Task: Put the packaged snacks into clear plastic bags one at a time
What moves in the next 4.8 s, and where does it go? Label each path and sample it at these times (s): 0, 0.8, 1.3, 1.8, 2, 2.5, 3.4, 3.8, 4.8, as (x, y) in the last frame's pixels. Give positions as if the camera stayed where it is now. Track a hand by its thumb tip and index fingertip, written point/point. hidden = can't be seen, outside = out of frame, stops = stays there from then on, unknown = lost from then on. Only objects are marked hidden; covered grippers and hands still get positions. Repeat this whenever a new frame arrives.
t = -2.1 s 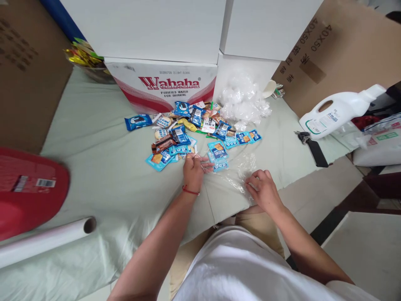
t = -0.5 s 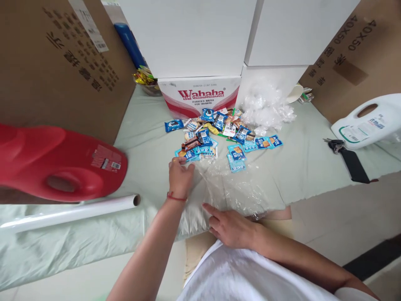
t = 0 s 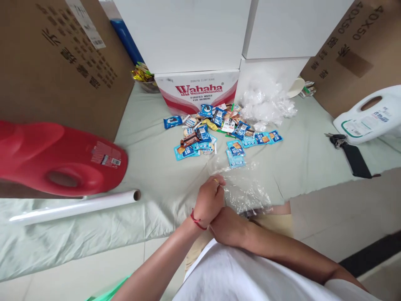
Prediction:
clear plastic wrap sheet: (241, 189) (246, 192) (239, 192) (237, 186) (230, 190) (235, 191) (231, 191) stops
light blue biscuit packet: (236, 154) (236, 154) (236, 154) (236, 154) (236, 154) (236, 154) (236, 154) (235, 156) (239, 140)
left hand: (220, 188)/(227, 187) (220, 189)/(211, 182) (202, 181)/(204, 184) (195, 188)/(196, 188) (182, 190)/(179, 180) (216, 163)/(222, 163) (221, 170)/(225, 162) stops

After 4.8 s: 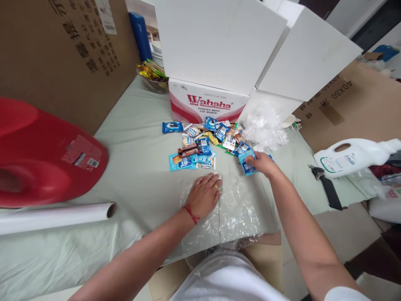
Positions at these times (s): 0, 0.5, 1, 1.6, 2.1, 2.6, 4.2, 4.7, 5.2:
light blue biscuit packet: (248, 163) (236, 161) stops
white and blue cracker packet: hidden hidden hidden hidden (240, 172) (233, 209) (199, 205) stops
white and blue cracker packet: (188, 140) (188, 140) (188, 140) (188, 140) (188, 140) (188, 140) (190, 140) (194, 133) (193, 133)
left hand: (219, 191)/(223, 182) (219, 191)/(224, 182) (219, 191)/(223, 182) (220, 190)/(223, 181) (218, 185)/(222, 181) (212, 181)/(220, 174) (208, 184)/(218, 177) stops

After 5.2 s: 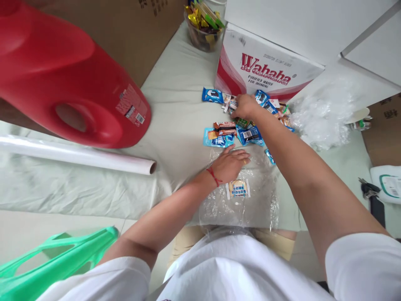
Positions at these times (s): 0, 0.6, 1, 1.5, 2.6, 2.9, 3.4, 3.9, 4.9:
clear plastic wrap sheet: (238, 195) (238, 195) (238, 195) (238, 195) (238, 195) (236, 193) (234, 188) (232, 178) (228, 186)
white and blue cracker packet: (231, 107) (239, 188) (234, 186) (236, 186) hidden hidden hidden hidden hidden
white and blue cracker packet: (232, 102) (246, 187) (239, 187) (243, 186) hidden hidden hidden hidden hidden
left hand: (239, 166)/(250, 162) (238, 158)/(254, 151) (238, 158)/(252, 153) (237, 159)/(254, 154) (242, 156)/(250, 160) (239, 153)/(244, 156) (239, 151)/(241, 153) (227, 158)/(229, 136) unknown
right hand: (230, 115)/(234, 104) (245, 198)/(236, 180) (236, 196)/(233, 177) (249, 134)/(249, 125) (265, 227)/(262, 216) (246, 234)/(236, 230) (255, 201)/(247, 197) (242, 175)/(243, 177) (245, 180)/(245, 183)

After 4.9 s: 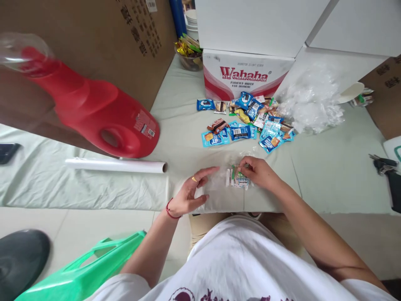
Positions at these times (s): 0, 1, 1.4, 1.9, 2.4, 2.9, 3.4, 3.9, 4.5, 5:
clear plastic wrap sheet: (228, 177) (222, 180) (228, 180) (230, 181) (233, 180) (222, 181) (220, 179) (219, 180) (223, 189) (230, 185)
green cracker packet: (239, 176) (239, 176) (239, 176) (239, 176) (235, 183) (224, 188) (226, 184) (228, 184) (233, 190) (236, 181)
right hand: (239, 168)/(241, 171) (236, 170)/(236, 173) (233, 172)/(233, 174) (232, 165)/(234, 163) (233, 159)/(235, 161) (227, 189)/(218, 174) (228, 194)/(216, 185) (228, 194)/(216, 184) (234, 198)/(224, 179) (252, 179)/(243, 173)

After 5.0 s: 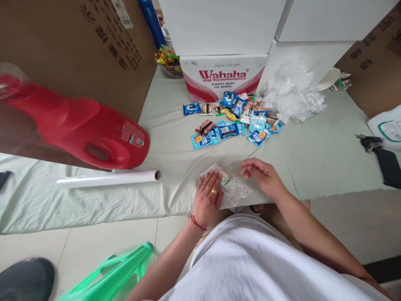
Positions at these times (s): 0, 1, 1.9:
clear plastic wrap sheet: (226, 185) (222, 187) (216, 183)
green cracker packet: (223, 177) (221, 178) (217, 184)
left hand: (223, 193)/(224, 177) (216, 191)/(224, 179) (212, 177)/(205, 170)
right hand: (242, 174)/(234, 171) (225, 190)/(220, 192) (216, 173)/(217, 174)

